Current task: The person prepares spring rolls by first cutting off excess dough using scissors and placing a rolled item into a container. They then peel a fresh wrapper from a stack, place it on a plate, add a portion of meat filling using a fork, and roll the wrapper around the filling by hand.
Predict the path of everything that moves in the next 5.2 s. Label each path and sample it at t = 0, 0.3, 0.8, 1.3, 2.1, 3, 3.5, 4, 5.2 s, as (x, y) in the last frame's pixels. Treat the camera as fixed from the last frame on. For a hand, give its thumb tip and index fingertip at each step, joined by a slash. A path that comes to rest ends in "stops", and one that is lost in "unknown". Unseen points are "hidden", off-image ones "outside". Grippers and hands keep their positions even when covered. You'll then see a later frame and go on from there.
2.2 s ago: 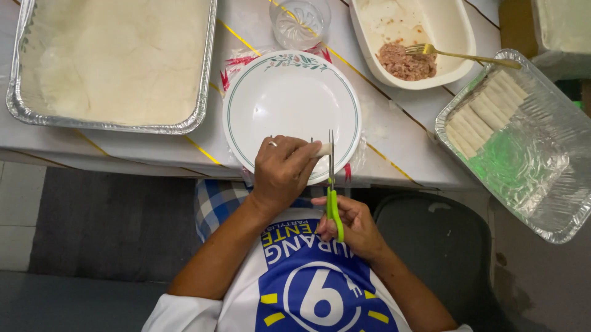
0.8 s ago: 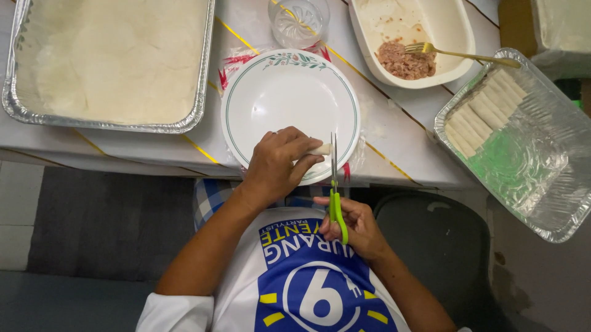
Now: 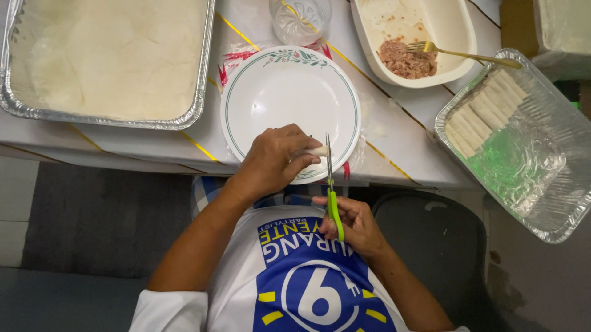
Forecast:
green-handled scissors: (331, 191) (329, 192) (329, 192) (330, 192) (329, 191) (402, 141) (392, 135) stops
left hand: (316, 157)/(320, 145) (315, 157)/(319, 144) (314, 158)/(317, 148) (315, 156)/(319, 147) (315, 160)/(318, 158) (315, 155)/(319, 149) (319, 151)/(320, 140) (321, 152)/(323, 138) (313, 157)/(314, 142)
right hand: (326, 224)/(316, 198) (323, 224)/(315, 200) (323, 224)/(315, 200) (325, 225)/(315, 197) (324, 223)/(316, 199) (412, 162)/(422, 149) (404, 159)/(416, 151) (349, 163)/(355, 131) (319, 172)/(329, 126)

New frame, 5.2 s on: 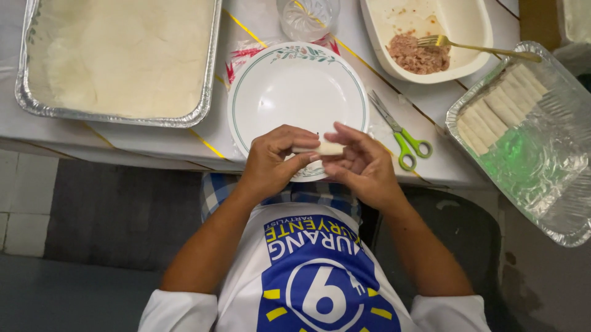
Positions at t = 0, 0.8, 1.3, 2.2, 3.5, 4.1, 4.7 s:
rolled spring roll: (319, 148) (327, 155) (359, 168) (500, 121) (496, 120) hidden hidden
left hand: (318, 157)/(319, 142) (321, 163)/(320, 149) (350, 174)/(350, 163) (352, 165)/(353, 122) (332, 161)/(329, 123) (291, 148)/(288, 128) (279, 141)/(278, 123)
right hand: (324, 172)/(335, 126) (335, 166)/(338, 149) (363, 178)/(368, 166) (509, 129)/(516, 120) (493, 136)/(499, 123) (356, 145)/(355, 136) (341, 138)/(340, 133)

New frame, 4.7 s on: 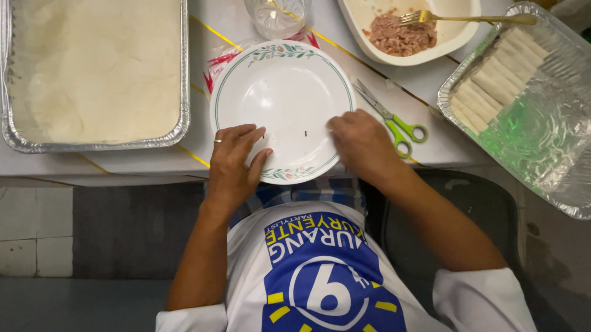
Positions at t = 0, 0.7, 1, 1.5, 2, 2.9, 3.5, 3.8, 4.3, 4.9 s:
thin round spring roll wrapper: hidden hidden hidden hidden hidden (47, 88) (47, 88) (47, 88) (48, 92) outside
left hand: (266, 148)/(263, 129) (336, 191)/(319, 156) (351, 184)/(351, 159) (372, 145)/(371, 144) (351, 158)/(368, 135) (68, 69)/(44, 44) (104, 83)/(90, 57) (103, 74)/(106, 62) (91, 74)/(95, 73) (57, 75)/(57, 65)
right hand: (332, 134)/(330, 130) (367, 142)/(360, 133) (369, 141)/(368, 129) (388, 136)/(381, 130) (384, 142)/(374, 133) (267, 77)/(257, 74) (166, 69)/(138, 31) (162, 44)/(138, 18) (146, 48)/(128, 31) (107, 92)/(123, 91)

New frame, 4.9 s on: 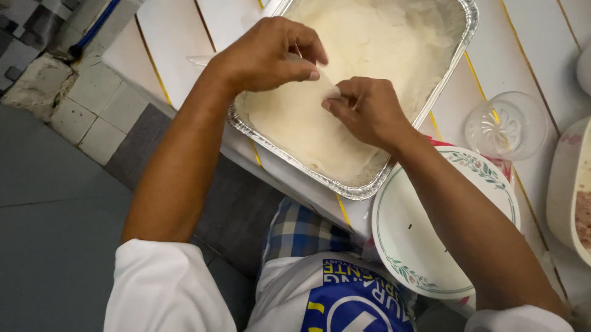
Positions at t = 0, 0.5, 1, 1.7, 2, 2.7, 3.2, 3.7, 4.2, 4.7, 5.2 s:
thin round spring roll wrapper: (309, 103) (304, 104) (341, 103) (359, 98) (362, 104) (423, 142) (413, 160) (414, 191) outside (491, 307) (509, 317)
left hand: (318, 76)/(323, 67) (303, 72)/(287, 71) (332, 55)/(323, 58) (347, 29)/(338, 39) (337, 28)/(332, 31) (366, 52)/(356, 58) (355, 69)/(358, 47) (354, 90)/(342, 56) (355, 209)/(362, 108) (409, 208)/(394, 191) (440, 223)/(427, 207)
right hand: (328, 103)/(345, 114) (334, 101)/(342, 109) (382, 71)/(383, 80) (386, 108)/(387, 99) (402, 108)/(402, 100) (442, 126)/(453, 102) (430, 129)/(440, 95) (380, 158)/(387, 133) (440, 219)/(426, 212) (507, 232)/(504, 230) (510, 266)/(515, 257)

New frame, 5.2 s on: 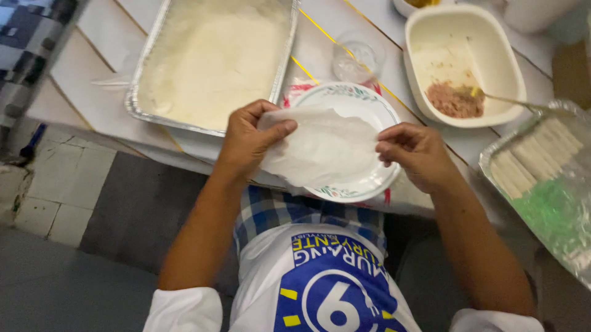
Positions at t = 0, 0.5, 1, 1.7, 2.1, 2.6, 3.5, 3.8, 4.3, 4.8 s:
thin round spring roll wrapper: (321, 148) (322, 148) (341, 139) (356, 183) (346, 174) (345, 179) (340, 168) (339, 167) (345, 159) (355, 162)
left hand: (296, 127)/(285, 121) (323, 129)/(315, 119) (338, 122)/(330, 116) (337, 163)/(316, 129) (325, 146)/(322, 140) (334, 153)/(332, 152) (321, 135)/(319, 134) (320, 128)/(317, 131) (311, 130)/(311, 130) (321, 165)/(320, 149)
right hand: (377, 148)/(379, 140) (425, 158)/(429, 146) (384, 178)/(353, 177) (401, 166)/(354, 151) (366, 176)/(366, 170) (362, 166)/(363, 163) (373, 162)/(373, 141) (378, 164)/(377, 145) (380, 164)/(387, 138) (389, 141)/(397, 115)

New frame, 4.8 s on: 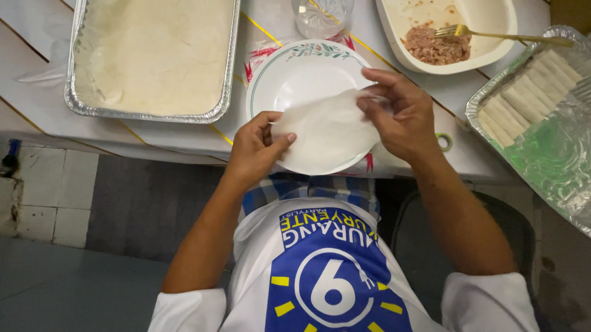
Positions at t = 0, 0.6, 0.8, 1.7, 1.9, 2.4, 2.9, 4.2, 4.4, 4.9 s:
thin round spring roll wrapper: (328, 131) (319, 117) (319, 113) (309, 103) stops
left hand: (291, 138)/(287, 121) (290, 118)/(287, 106) (284, 121)/(280, 102) (279, 130)/(281, 117) (287, 140)/(289, 127) (298, 174)/(289, 147) (300, 175)/(292, 149) (301, 175)/(293, 146) (298, 176)/(289, 145) (296, 172)/(285, 137)
right hand: (358, 103)/(362, 71) (318, 75)/(307, 56) (313, 80)/(306, 50) (313, 109)/(312, 99) (321, 105)/(316, 96) (342, 118)/(340, 107) (323, 114)/(319, 101) (326, 124)/(325, 102) stops

